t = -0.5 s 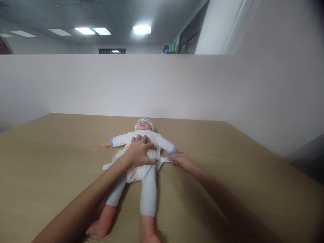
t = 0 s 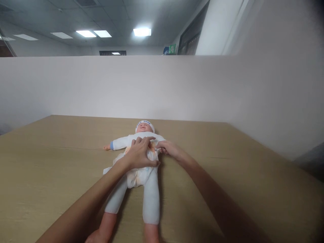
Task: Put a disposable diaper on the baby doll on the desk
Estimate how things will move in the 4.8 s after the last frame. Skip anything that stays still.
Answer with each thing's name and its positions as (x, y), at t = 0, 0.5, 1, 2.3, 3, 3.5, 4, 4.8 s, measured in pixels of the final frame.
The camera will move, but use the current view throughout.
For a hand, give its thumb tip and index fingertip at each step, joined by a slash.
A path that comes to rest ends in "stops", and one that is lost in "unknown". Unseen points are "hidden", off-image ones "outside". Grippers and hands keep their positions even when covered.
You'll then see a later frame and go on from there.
left hand: (159, 164)/(157, 141) (158, 164)/(156, 138) (157, 158)/(155, 140) (125, 153)/(127, 148) (115, 165)/(109, 167) (110, 155)/(108, 154) (108, 154)/(113, 150) (122, 145)/(124, 143)

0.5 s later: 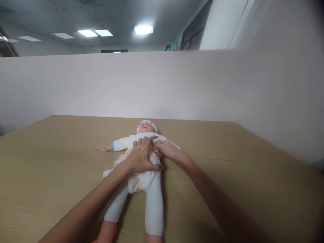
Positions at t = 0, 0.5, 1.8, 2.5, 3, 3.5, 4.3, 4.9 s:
white and orange disposable diaper: (141, 173) (141, 173) (143, 167) (140, 170) (140, 170) (137, 174) (139, 169) (139, 169)
left hand: (161, 167)/(158, 139) (159, 160)/(157, 141) (126, 155)/(127, 150) (115, 167)/(109, 169) (109, 157)/(108, 156) (107, 156)/(114, 152) (123, 146)/(125, 144) (125, 145)/(126, 142)

